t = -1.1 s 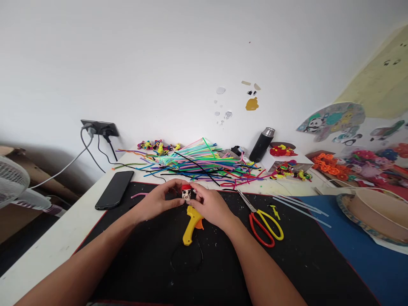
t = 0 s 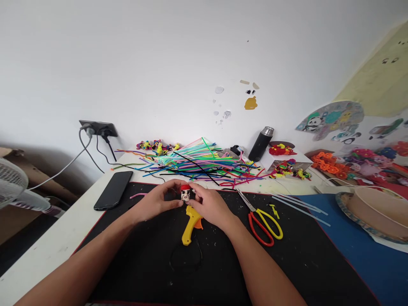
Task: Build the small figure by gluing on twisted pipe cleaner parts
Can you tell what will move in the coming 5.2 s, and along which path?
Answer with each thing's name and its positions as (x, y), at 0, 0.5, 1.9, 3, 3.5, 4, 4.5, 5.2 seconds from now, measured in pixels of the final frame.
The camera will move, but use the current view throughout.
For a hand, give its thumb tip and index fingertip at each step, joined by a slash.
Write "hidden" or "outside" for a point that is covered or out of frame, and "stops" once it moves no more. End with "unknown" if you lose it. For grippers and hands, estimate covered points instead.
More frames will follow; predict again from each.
small figure head with red hat: (185, 193) (184, 194) (170, 197) stops
left hand: (185, 202)/(189, 187) (186, 203)/(188, 186) (171, 203)/(172, 194) (168, 205)/(172, 194) (166, 196)/(167, 185) (146, 180)/(151, 178) (146, 177)/(156, 174) (146, 179)/(159, 171)
right hand: (189, 202)/(186, 185) (189, 202)/(186, 185) (194, 189)/(191, 188) (193, 191)/(190, 191) (194, 191)/(191, 190) (199, 184)/(197, 184) (199, 184)/(197, 185) (196, 187)/(195, 190)

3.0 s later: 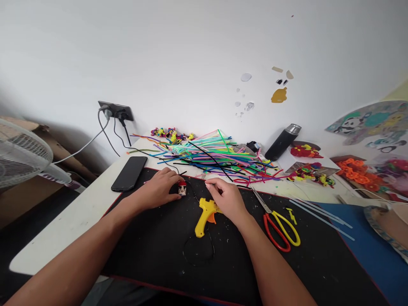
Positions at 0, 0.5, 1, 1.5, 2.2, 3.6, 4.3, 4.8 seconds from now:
left hand: (181, 195)/(185, 184) (181, 187)/(182, 175) (162, 168)/(167, 167) (163, 165)/(171, 163) (163, 167)/(175, 160) (170, 166)/(171, 163) (159, 156)/(160, 156) unknown
right hand: (208, 185)/(204, 184) (209, 185)/(205, 184) (215, 178)/(212, 178) (215, 178)/(212, 179) (212, 181)/(210, 183) (218, 160)/(215, 162) (269, 148)/(260, 152) (209, 168)/(205, 168)

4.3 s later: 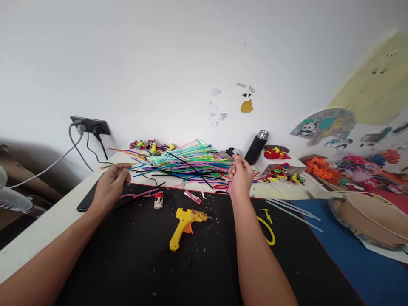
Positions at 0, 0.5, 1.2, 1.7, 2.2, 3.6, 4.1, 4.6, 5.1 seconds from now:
short red pipe cleaner: hidden hidden hidden hidden hidden hidden (256, 175) (251, 172) (250, 156)
right hand: (236, 153)/(231, 157) (183, 176)/(180, 176) (179, 177)/(177, 177) unknown

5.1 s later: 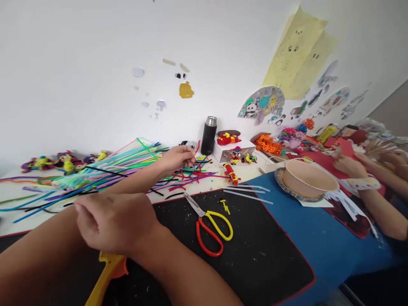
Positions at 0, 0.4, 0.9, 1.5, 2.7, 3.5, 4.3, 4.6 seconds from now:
short red pipe cleaner: (197, 149) (110, 169) (96, 196) (98, 192) (87, 193) (84, 196) (92, 188) (95, 189)
left hand: (198, 155)/(194, 157) (103, 176)/(102, 178) (95, 204)/(102, 205) (92, 193)/(90, 203) (72, 191)/(72, 195) (74, 192)/(72, 197) (74, 190)/(83, 192) (82, 193)/(88, 196)
right hand: (72, 208)/(81, 209) (116, 179)/(107, 181) (99, 185)/(105, 192) (104, 180)/(107, 192) (97, 184)/(107, 195) (94, 183)/(100, 198) (93, 187)/(107, 193) (96, 185)/(111, 192)

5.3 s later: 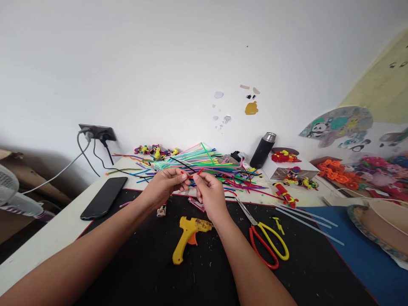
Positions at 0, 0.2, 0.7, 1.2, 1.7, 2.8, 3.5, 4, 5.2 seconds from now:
short red pipe cleaner: (194, 174) (193, 176) (188, 178) (193, 177) (194, 176) (194, 176) (191, 177) (188, 181) (185, 185)
left hand: (190, 176)/(186, 179) (191, 183)/(186, 184) (185, 186)/(182, 193) (189, 184)/(188, 189) (192, 187)/(187, 190) (192, 182)/(184, 189) (189, 181)/(181, 187) (189, 187)/(180, 191) (187, 191)/(181, 195)
right hand: (194, 174)/(194, 181) (191, 176)/(191, 183) (186, 181)/(185, 185) (189, 179)/(191, 184) (191, 177)/(193, 182) (190, 176)/(195, 183) (189, 176)/(192, 185) (186, 179)/(188, 188) (185, 179)/(186, 182)

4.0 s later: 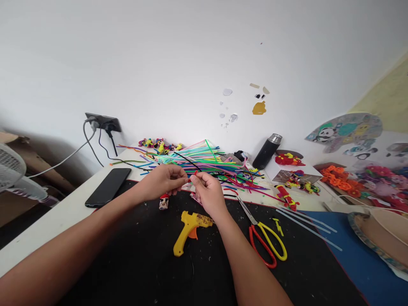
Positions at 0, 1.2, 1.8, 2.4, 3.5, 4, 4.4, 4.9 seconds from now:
short red pipe cleaner: (193, 177) (189, 180) (183, 183) (187, 178) (188, 183) (184, 182) (181, 185) (183, 181)
right hand: (190, 175)/(192, 183) (190, 174)/(190, 178) (183, 180)/(184, 184) (189, 175)/(191, 178) (183, 185)/(184, 189) (186, 179)/(186, 181) (182, 185)/(182, 187) (187, 180)/(187, 186)

